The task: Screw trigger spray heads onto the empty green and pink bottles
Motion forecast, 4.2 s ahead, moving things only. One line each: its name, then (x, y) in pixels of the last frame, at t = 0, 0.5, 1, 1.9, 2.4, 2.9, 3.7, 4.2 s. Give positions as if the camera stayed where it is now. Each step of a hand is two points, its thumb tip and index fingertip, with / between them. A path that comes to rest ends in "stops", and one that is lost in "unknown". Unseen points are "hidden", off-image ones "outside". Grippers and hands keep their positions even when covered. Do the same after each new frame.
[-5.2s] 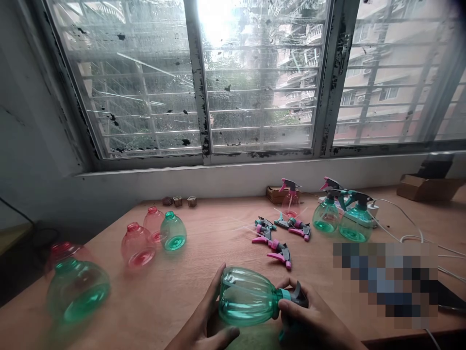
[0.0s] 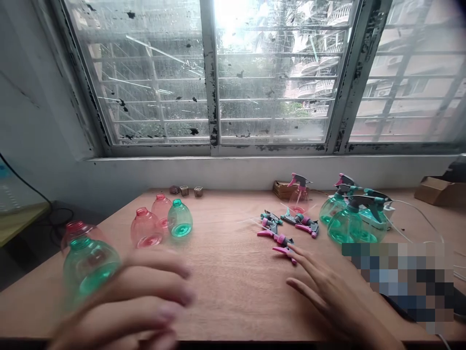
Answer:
green ribbed plastic bottle: (91, 268) (91, 268) (148, 258) (219, 259) (226, 261) (222, 260) (224, 263) (239, 279)
teal and grey trigger spray head: (272, 218) (272, 218) (272, 218) (272, 218) (272, 218) (265, 215) (325, 269) (288, 285)
pink and grey trigger spray head: (286, 248) (293, 269) (293, 272) (305, 265) (309, 259) stops
pink plastic bottle: (80, 240) (80, 240) (126, 223) stops
right hand: (288, 280)/(281, 254) (283, 283)/(281, 252) (291, 284)/(282, 256) (305, 270)/(298, 254) (288, 241)/(290, 223) (264, 216)/(263, 212) (326, 266)/(322, 260) (288, 272)/(282, 279)

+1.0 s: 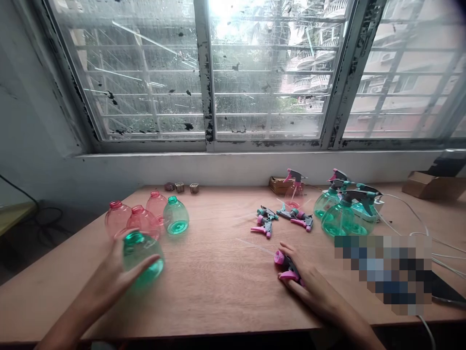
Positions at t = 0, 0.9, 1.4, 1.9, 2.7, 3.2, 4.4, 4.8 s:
green ribbed plastic bottle: (143, 257) (216, 255) (223, 258) (219, 257) (221, 260) (236, 275) (243, 277) (246, 276)
teal and grey trigger spray head: (267, 213) (267, 213) (267, 213) (261, 211) (318, 262) (283, 278) (290, 284) (292, 282)
pink and grey trigger spray head: (288, 266) (300, 259) (303, 253) stops
left hand: (153, 250)/(137, 232) (212, 267)/(207, 239) (220, 272)/(215, 240) (216, 273)/(209, 243) (216, 275)/(220, 249) (232, 296)/(236, 265) (237, 309)/(221, 248) (238, 307)/(221, 249)
right hand: (286, 277)/(278, 251) (300, 264)/(293, 249) (284, 236)/(286, 218) (260, 212)/(259, 208) (320, 259)/(316, 254) (283, 266)/(277, 273) (274, 282)/(275, 272) (275, 279)/(277, 272)

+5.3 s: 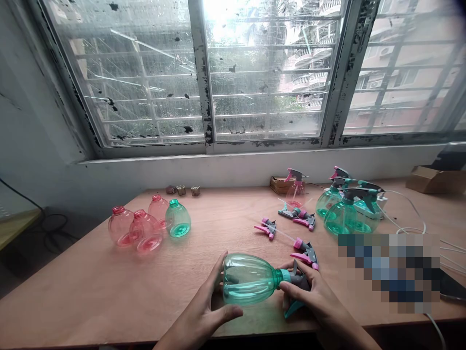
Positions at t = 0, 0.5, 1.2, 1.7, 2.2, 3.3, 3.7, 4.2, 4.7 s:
left hand: (240, 309)/(226, 254) (242, 312)/(228, 255) (238, 312)/(224, 252) (240, 316)/(228, 253) (240, 313)/(228, 255) (237, 314)/(227, 254) (238, 309)/(228, 258) (239, 316)/(225, 255) (238, 323)/(224, 255)

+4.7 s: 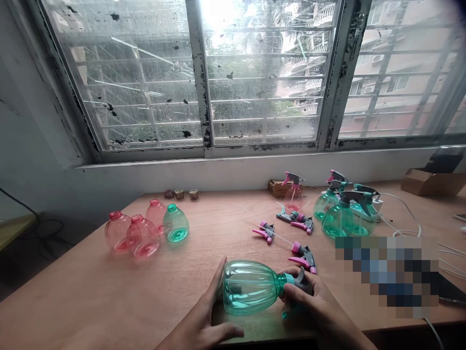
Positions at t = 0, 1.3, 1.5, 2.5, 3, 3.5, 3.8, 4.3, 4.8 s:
left hand: (235, 331)/(222, 260) (237, 322)/(223, 262) (237, 323)/(227, 264) (236, 316)/(223, 262) (238, 317)/(224, 257) (240, 336)/(227, 259) (239, 321)/(225, 257) (238, 321)/(228, 261) (235, 314)/(227, 263)
right hand: (285, 284)/(282, 281) (284, 285)/(281, 281) (285, 283)/(282, 281) (281, 293)/(278, 284) (281, 296)/(280, 286) (282, 298)/(279, 289) (282, 298)/(279, 288) (284, 294)/(281, 284) (285, 289)/(282, 283)

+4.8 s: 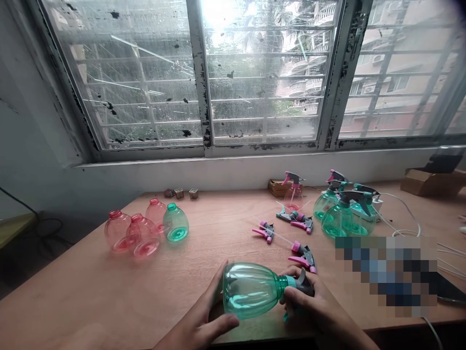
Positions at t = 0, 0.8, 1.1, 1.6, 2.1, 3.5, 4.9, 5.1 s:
right hand: (284, 288)/(282, 282) (285, 287)/(281, 281) (284, 290)/(281, 285) (283, 297)/(281, 289) (281, 300)/(278, 286) (283, 288)/(282, 280) stops

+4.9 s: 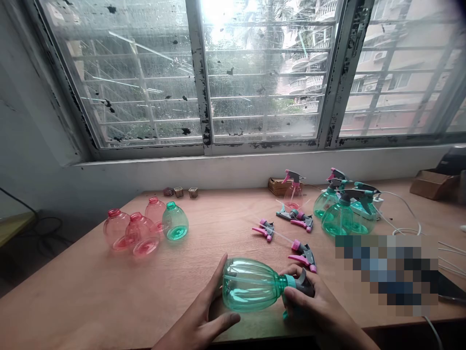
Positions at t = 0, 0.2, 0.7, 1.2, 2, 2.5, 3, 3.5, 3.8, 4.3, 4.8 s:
left hand: (235, 314)/(224, 257) (233, 307)/(228, 263) (232, 306)/(222, 258) (234, 306)/(228, 260) (234, 309)/(228, 261) (237, 324)/(224, 259) (230, 302)/(225, 261) (232, 307)/(226, 262) (234, 312)/(226, 259) (235, 311)/(227, 258) (232, 305)/(227, 260)
right hand: (285, 287)/(282, 281) (285, 286)/(282, 280) (284, 286)/(281, 282) (285, 284)/(283, 280) (288, 276)/(288, 273) (287, 280)/(287, 278) (287, 280)/(286, 277) (287, 280)/(285, 279) (286, 279)/(286, 277) (286, 281)/(285, 277) (284, 283)/(284, 281)

